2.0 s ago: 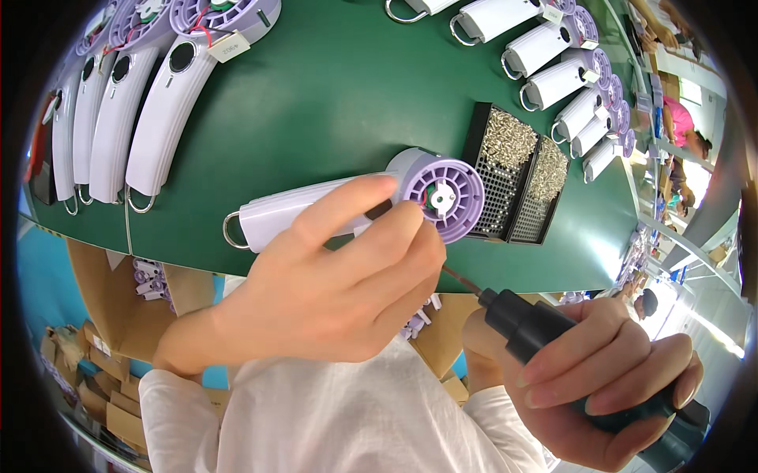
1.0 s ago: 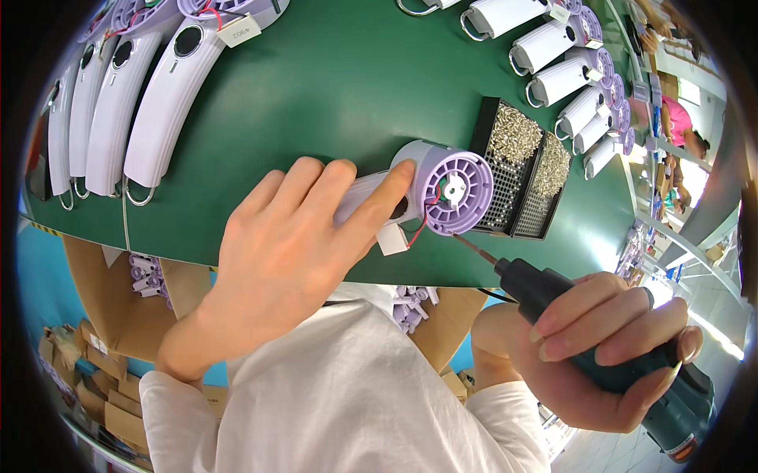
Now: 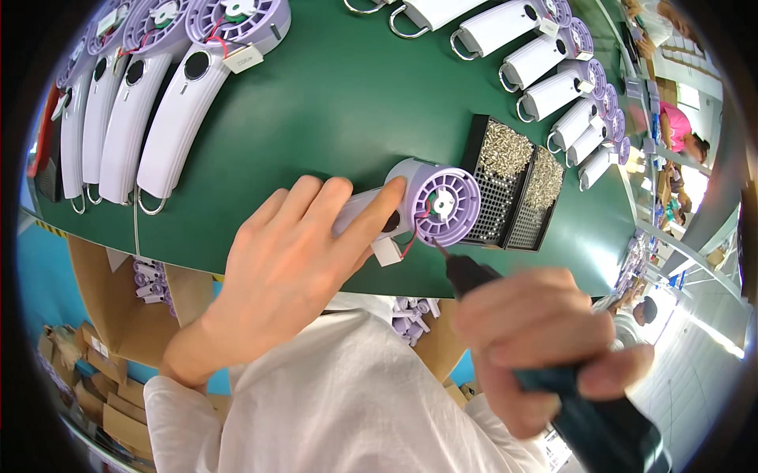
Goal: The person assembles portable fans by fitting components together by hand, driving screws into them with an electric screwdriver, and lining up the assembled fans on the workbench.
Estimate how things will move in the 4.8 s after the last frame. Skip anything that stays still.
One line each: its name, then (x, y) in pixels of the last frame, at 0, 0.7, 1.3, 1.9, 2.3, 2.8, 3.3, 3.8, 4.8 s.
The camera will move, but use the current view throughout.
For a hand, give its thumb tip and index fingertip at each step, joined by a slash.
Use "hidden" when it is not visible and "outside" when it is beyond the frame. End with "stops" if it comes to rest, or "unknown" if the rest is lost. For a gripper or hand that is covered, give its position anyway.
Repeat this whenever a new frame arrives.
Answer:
teal electric screwdriver: (563, 381) (615, 274) (613, 277) (601, 325) (594, 303) (595, 327) (629, 309) (626, 280) (616, 322)
lilac handheld fan: (370, 213) (380, 213) (379, 213) (381, 229) (376, 227) (375, 227) (398, 214) (387, 207) (405, 212)
left hand: (344, 243)/(389, 186) (324, 240)/(391, 199) (330, 247)/(396, 206) (346, 257)/(407, 219) (346, 267)/(407, 222) (356, 263)/(410, 221) (334, 253)/(402, 206) (348, 246)/(393, 191) (348, 249)/(412, 202)
right hand: (542, 416)/(607, 364) (635, 253)/(646, 237) (636, 254)/(647, 243) (661, 388)/(668, 320) (639, 318)/(662, 236) (589, 314)/(630, 267) (645, 291)/(648, 279) (635, 255)/(631, 249) (664, 355)/(666, 312)

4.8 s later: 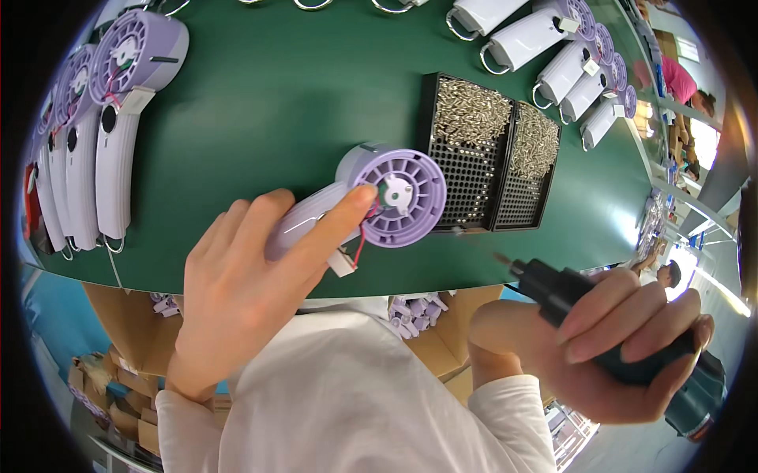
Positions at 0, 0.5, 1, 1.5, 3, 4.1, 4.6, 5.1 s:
teal electric screwdriver: (622, 341) (637, 346) (635, 303) (670, 341) (632, 290) (653, 284) (655, 234) (647, 230)
lilac handheld fan: (335, 213) (330, 216) (332, 213) (338, 214) (610, 132) stops
lilac handheld fan: hidden hidden hidden hidden hidden (267, 112) (285, 229) (295, 230)
left hand: (301, 255)/(350, 197) (305, 260)/(354, 203) (308, 255)/(358, 199) (319, 258)/(306, 188) (633, 17)/outside (195, 275)/(170, 129) (263, 334)/(227, 228) (271, 308)/(244, 236)
right hand: (679, 390)/(689, 334) (703, 389)/(689, 341) (667, 260)/(673, 208) (529, 253)/(616, 220) (647, 262)/(647, 266) (679, 275)/(679, 255) (655, 185)/(618, 172) (663, 192)/(635, 173)

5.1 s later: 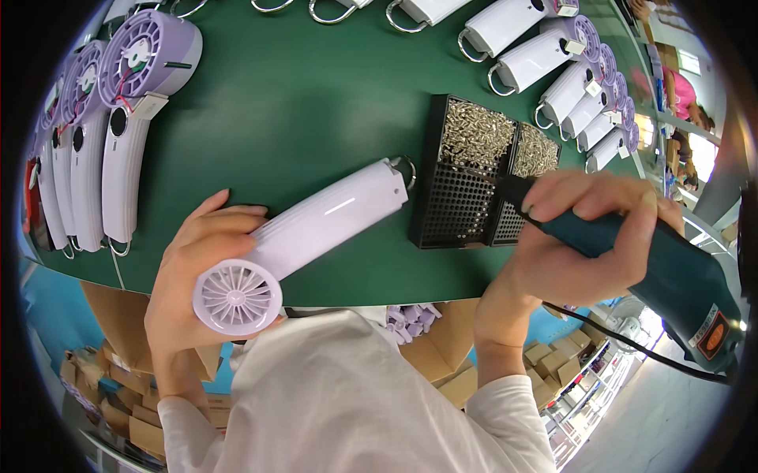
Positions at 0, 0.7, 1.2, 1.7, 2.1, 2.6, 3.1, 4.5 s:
teal electric screwdriver: (640, 254) (586, 303) (589, 304) (633, 277) (632, 273) (638, 294) (572, 393) (601, 339)
lilac handheld fan: (302, 239) (309, 247) (309, 244) (209, 281) (305, 175) (302, 190) (358, 214) (338, 226)
left hand: (277, 315)/(256, 246) (281, 316)/(262, 242) (262, 270)/(241, 225) (190, 367)/(123, 256) (326, 256)/(275, 63) (292, 231)/(272, 149) (329, 250)/(327, 180) (310, 267)/(340, 200)
right hand: (657, 220)/(632, 202) (649, 331)/(664, 252) (620, 306)/(636, 245) (666, 265)/(679, 237) (641, 242)/(638, 221) (668, 278)/(680, 253) outside/(645, 421) (623, 324)/(642, 297)

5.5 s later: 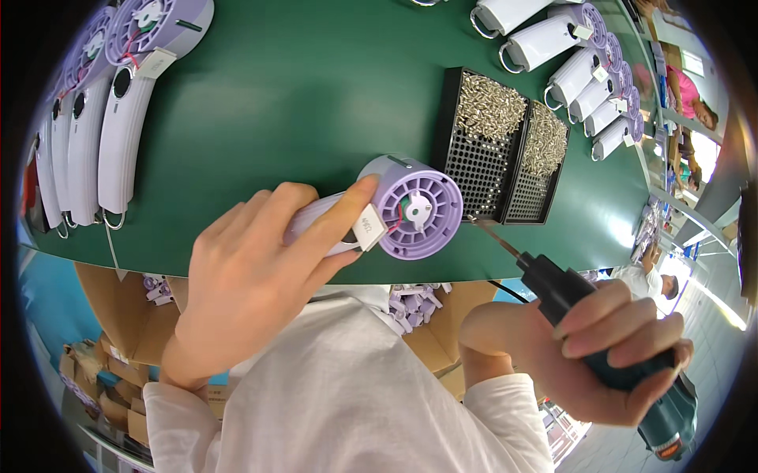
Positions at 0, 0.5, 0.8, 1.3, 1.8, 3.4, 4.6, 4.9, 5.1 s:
teal electric screwdriver: (610, 349) (602, 356) (582, 352) (595, 373) (613, 300) (646, 261) (623, 343) (624, 279) (612, 245)
lilac handheld fan: (361, 215) (367, 215) (370, 217) (371, 213) (338, 219) (324, 215) (365, 205) (384, 210) (381, 211)
left hand: (330, 260)/(357, 191) (338, 260)/(371, 187) (334, 259)/(364, 187) (338, 261)/(369, 185) (329, 257)/(348, 177) (328, 248)/(347, 168) (328, 250)/(357, 170) (356, 233)/(369, 168) (364, 228)/(363, 174)
right hand: (662, 396)/(683, 350) (669, 428)/(710, 333) (649, 344)/(686, 263) (644, 448)/(678, 403) (635, 287)/(646, 262) (656, 236)/(636, 231) (670, 374)/(692, 306) (664, 263)/(658, 239) (640, 223)/(642, 204)

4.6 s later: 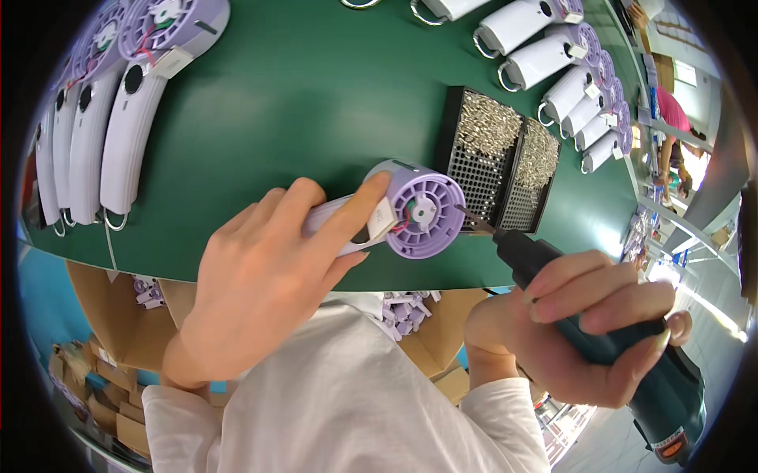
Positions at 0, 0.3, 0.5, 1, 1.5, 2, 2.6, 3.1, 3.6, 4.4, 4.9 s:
teal electric screwdriver: (610, 337) (609, 283) (598, 254) (659, 292) (625, 292) (617, 278) (618, 222) (624, 214) (571, 192) (590, 206) (578, 168)
lilac handheld fan: (370, 216) (386, 225) (389, 223) (385, 209) (636, 194) (620, 153) (621, 172) stops
left hand: (335, 260)/(366, 184) (362, 243)/(377, 183) (368, 238)/(370, 188) (354, 235)/(352, 185) (600, 214)/(609, 162) (600, 169)/(602, 147) unknown
right hand: (654, 362)/(670, 303) (645, 268)/(640, 248) (623, 234)/(626, 217) (681, 308)/(675, 289) (644, 267)/(640, 272) (635, 253)/(632, 256) (624, 195)/(621, 201) (672, 260)/(676, 279) (580, 174)/(582, 176) (598, 184)/(601, 193) (575, 156)/(599, 167)

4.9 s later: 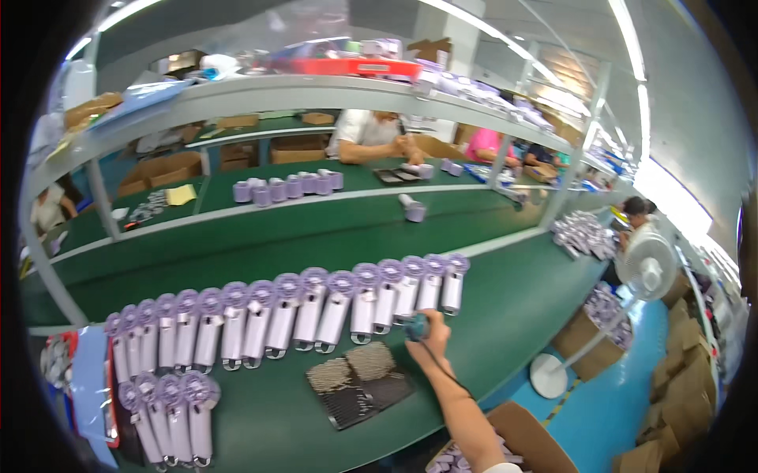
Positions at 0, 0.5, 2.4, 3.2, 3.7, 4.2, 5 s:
teal electric screwdriver: (417, 328) (444, 308) (458, 314) (473, 320) (467, 348) (457, 342) (396, 347)
lilac handheld fan: (412, 208) (412, 208) (412, 208) (412, 208) (412, 208) (374, 210) (287, 455)
left hand: (213, 383)/(266, 428) outside unknown
right hand: (413, 324)/(421, 313) (431, 301)/(437, 303) (436, 306)/(439, 306) (448, 310)/(453, 310) (431, 326)/(451, 321) (428, 325)/(443, 322) (374, 339)/(386, 320)

